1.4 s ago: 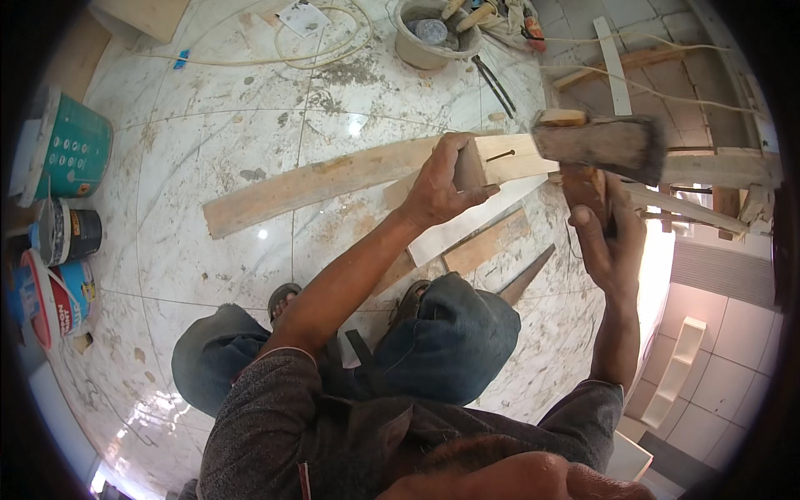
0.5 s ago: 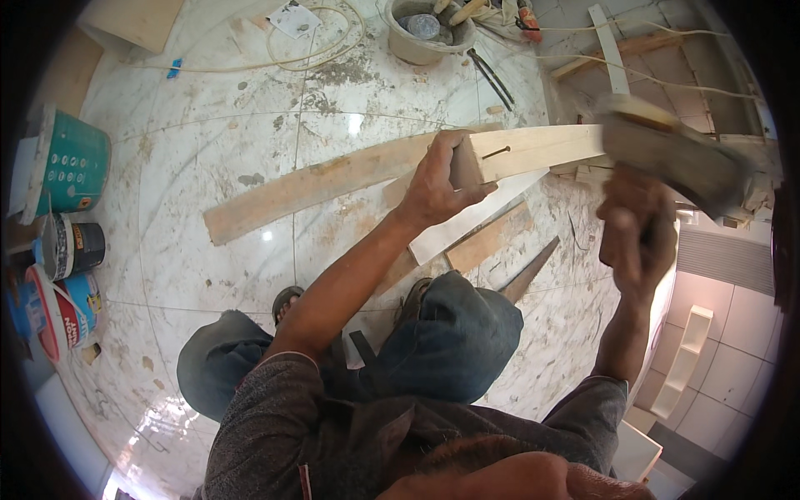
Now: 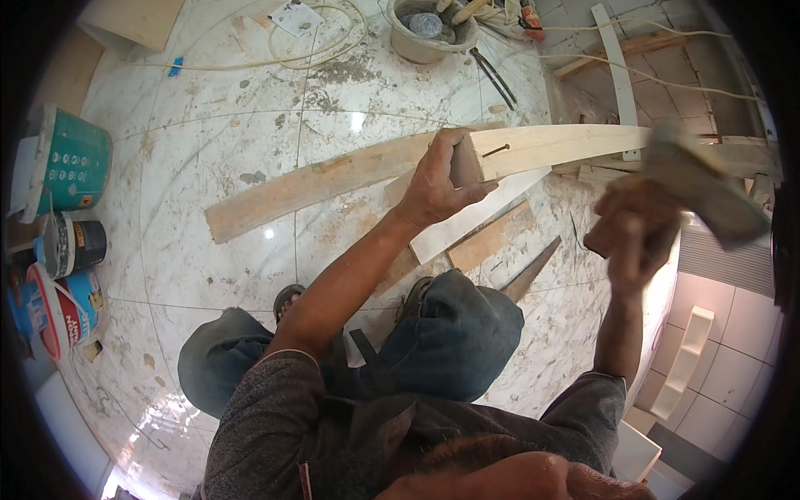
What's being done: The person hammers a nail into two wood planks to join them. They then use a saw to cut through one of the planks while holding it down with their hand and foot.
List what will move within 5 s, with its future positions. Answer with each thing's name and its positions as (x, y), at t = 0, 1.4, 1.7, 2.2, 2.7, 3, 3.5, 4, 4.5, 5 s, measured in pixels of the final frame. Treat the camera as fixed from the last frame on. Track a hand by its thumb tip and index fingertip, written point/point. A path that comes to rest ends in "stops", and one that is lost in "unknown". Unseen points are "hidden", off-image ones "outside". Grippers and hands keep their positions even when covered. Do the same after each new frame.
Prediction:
hatchet with wooden handle: (669, 200) (563, 159) (543, 167) (586, 158) (672, 194) (652, 176) (535, 169) (608, 160) (531, 166) (567, 155)
L-shaped pair of joined wood planks: (540, 146) (499, 158) (482, 157) (505, 152) (545, 149) (539, 145) (579, 144) (517, 149) (575, 145) (497, 156)
right hand: (616, 214)/(627, 170) (570, 205)/(577, 173) (551, 206)/(556, 179) (579, 207)/(590, 163) (615, 217)/(624, 174) (616, 212)/(623, 171) (539, 214)/(552, 171) (580, 203)/(594, 162) (542, 210)/(549, 165) (563, 198)/(570, 156)

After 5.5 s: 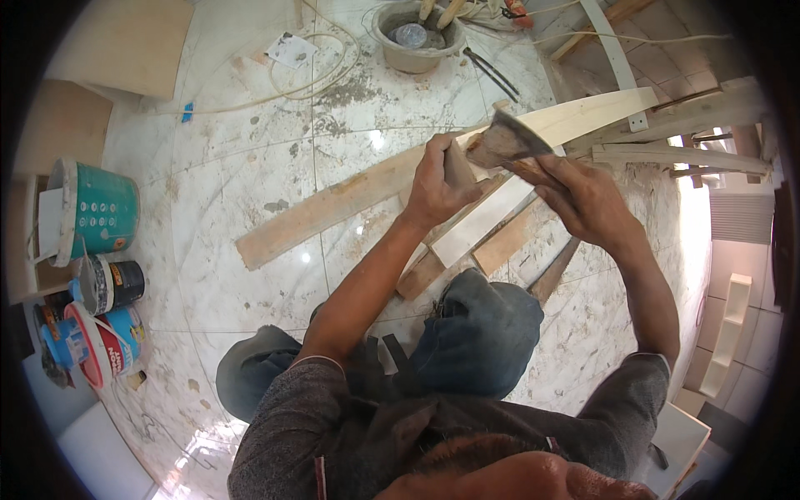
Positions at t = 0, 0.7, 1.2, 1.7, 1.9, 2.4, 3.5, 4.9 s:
hatchet with wooden handle: (519, 155) (512, 155) (560, 220) (536, 251) stops
L-shaped pair of joined wood planks: (556, 122) (549, 119) (535, 126) (515, 114) (516, 107) (422, 49) (305, 182) (331, 174)
long white-faced plank: (484, 217) (484, 217) (484, 217) (484, 217) (484, 217) (484, 217) (509, 214) (541, 212)
left hand: (488, 188)/(452, 137) (481, 183)/(446, 133) (483, 177)/(444, 119) (472, 149)/(469, 107) (486, 142)/(487, 95) (375, 88)/(392, 39) (189, 284)/(194, 241) (221, 233)/(217, 216)
right hand: (545, 191)/(536, 152) (548, 189)/(532, 142) (550, 233)/(561, 219) (530, 246)/(540, 249) (526, 250)/(535, 252) (508, 236)/(520, 226) (486, 215)/(511, 204) (507, 234)/(504, 215)

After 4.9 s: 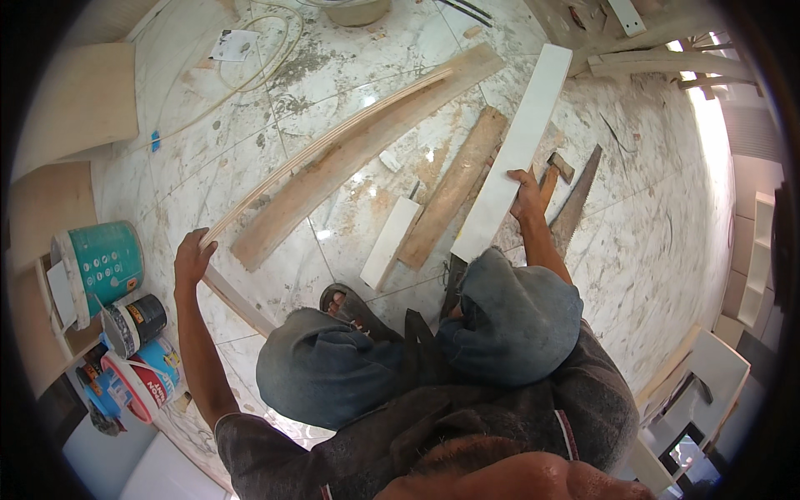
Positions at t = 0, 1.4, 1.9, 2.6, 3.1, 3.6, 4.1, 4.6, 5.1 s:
L-shaped pair of joined wood planks: (306, 152) (310, 114) (310, 88) (296, 92) (284, 95) (300, 91) (297, 94) (273, 108) (280, 102)
long white-faced plank: (515, 152) (277, 206) (260, 220) (246, 230) (243, 251) (250, 240) (249, 251) stops
left hand: (212, 246)/(205, 230) (280, 286)/(268, 276) (243, 255)/(250, 246) (250, 265)/(261, 254) (261, 267)/(273, 252) (269, 267)/(280, 258) (273, 272)/(282, 259) (288, 275)/(285, 265) (280, 268)/(287, 262)
right hand: (510, 172)/(505, 152) (302, 204)/(305, 179) (276, 263)/(282, 224) (265, 257)/(275, 221) (266, 258)/(274, 218) (272, 256)/(276, 217) (275, 256)/(276, 218) (277, 250)/(277, 215) (273, 250)/(280, 213)

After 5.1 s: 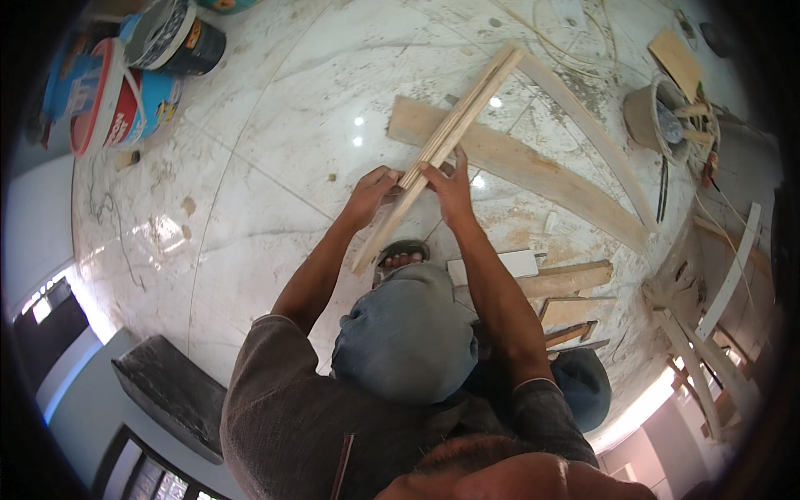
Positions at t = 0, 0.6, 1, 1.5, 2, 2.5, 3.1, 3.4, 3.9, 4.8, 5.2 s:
L-shaped pair of joined wood planks: (578, 112) (585, 115) (609, 110) (599, 121) (667, 111) hidden hidden hidden (496, 21) (536, 144) (667, 194)
long white-faced plank: (438, 156) (447, 149) (468, 144) (471, 145) (535, 128) (593, 61) (641, 42) (612, 130) (557, 248) (617, 254) (717, 209)
left hand: (398, 177)/(404, 176) (409, 177)/(420, 169) (426, 168)/(439, 158) (433, 169)/(444, 167) (523, 74)/(523, 81) (641, 126)/(612, 17) (694, 110)/outside (541, 28)/outside (460, 181)/(446, 148) (529, 228)/(549, 186) (648, 234)/(665, 164)
right hand: (423, 165)/(451, 143) (423, 163)/(466, 145) (443, 156)/(487, 138) (446, 160)/(488, 147) (458, 172)/(515, 159) (480, 169)/(537, 146) (609, 189)/(647, 157) (623, 251)/(651, 226) (573, 276)/(580, 254) (575, 242)/(581, 212) (580, 350)/(580, 347)

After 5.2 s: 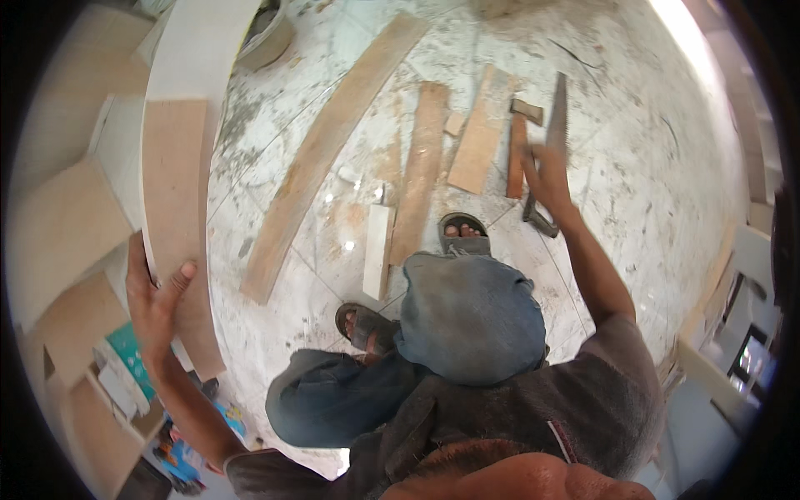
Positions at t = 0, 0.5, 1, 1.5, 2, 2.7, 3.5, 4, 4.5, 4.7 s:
L-shaped pair of joined wood planks: (175, 212) (181, 250) (249, 231) (261, 226) (268, 230) (239, 226) (277, 180) (270, 204) (260, 233) (256, 241)
long white-faced plank: (198, 56) (225, 89) (302, 107) (302, 103) (295, 96) (218, 93) (242, 113) (220, 135) (239, 130) (235, 119)
long dark metal spike: (382, 194) (383, 190) (384, 186) (417, 139) (416, 143) hidden hidden hidden (346, 153) (267, 152)
short white-faced wood block: (378, 251) (378, 251) (378, 251) (386, 137) (370, 97) stops
left hand: (190, 264)/(159, 225) (202, 321)/(164, 268) (255, 291)/(226, 258) (267, 276)/(234, 252) (280, 277)/(244, 260) (260, 264)/(224, 254) (314, 212)/(275, 208) (298, 221)/(259, 212) (275, 273)/(239, 242) (270, 283)/(234, 250)
right hand: (513, 158)/(512, 154) (377, 191)/(374, 190) (386, 192)/(383, 184) (407, 104)/(403, 94) (298, 155)/(290, 143) (240, 173)/(257, 132) (264, 189)/(281, 146) (244, 201)/(256, 141) (310, 137)/(291, 106) (282, 168)/(239, 152)

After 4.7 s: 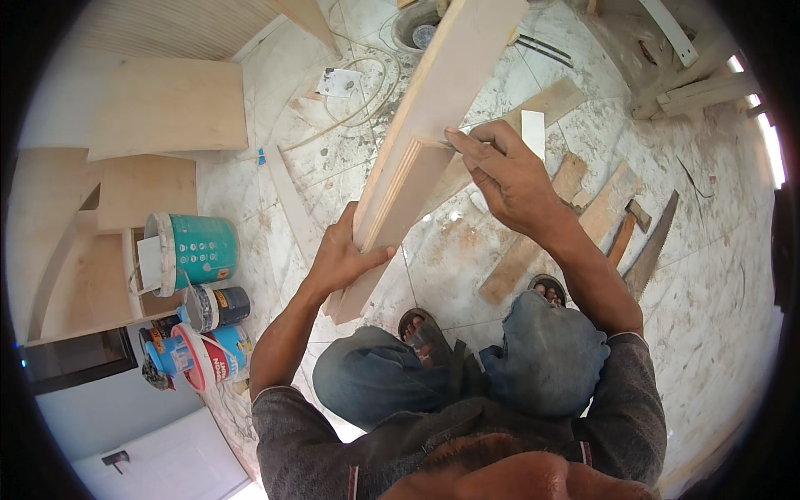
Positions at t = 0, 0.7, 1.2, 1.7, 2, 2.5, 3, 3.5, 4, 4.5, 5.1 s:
L-shaped pair of joined wood planks: (398, 212) (394, 210) (380, 203) (420, 198) (449, 221) (322, 182) (347, 226) stops
long white-faced plank: (431, 106) (419, 104) (402, 88) (460, 114) (433, 172) (462, 192) (517, 205) (542, 223) (544, 222) (526, 227) (518, 218)
hand saw: (650, 250) (650, 250) (650, 250) (650, 250) (650, 250) (650, 250) (644, 253) (643, 259) (666, 278) (653, 282) (605, 268)
long dark metal spike: (469, 147) (556, 192) (547, 217) (507, 176) (490, 186) stops
left hand: (393, 252)/(372, 209) (390, 249)/(369, 211) (379, 243)/(357, 198) (421, 223)/(403, 188) (406, 189)/(407, 189) (423, 209)/(423, 208) (495, 199)/(490, 195) (523, 212)/(514, 221) (522, 218)/(513, 214) (572, 229)/(558, 194) (552, 197)/(547, 186)
right hand: (472, 166)/(452, 135) (476, 163)/(460, 147) (491, 198)/(479, 184) (440, 191)/(453, 156) (478, 187)/(487, 177) (501, 185)/(500, 184) (604, 304)/(618, 287) (600, 330)/(610, 313) (632, 343)/(641, 340) (632, 384)/(641, 382) (604, 338)/(610, 333)

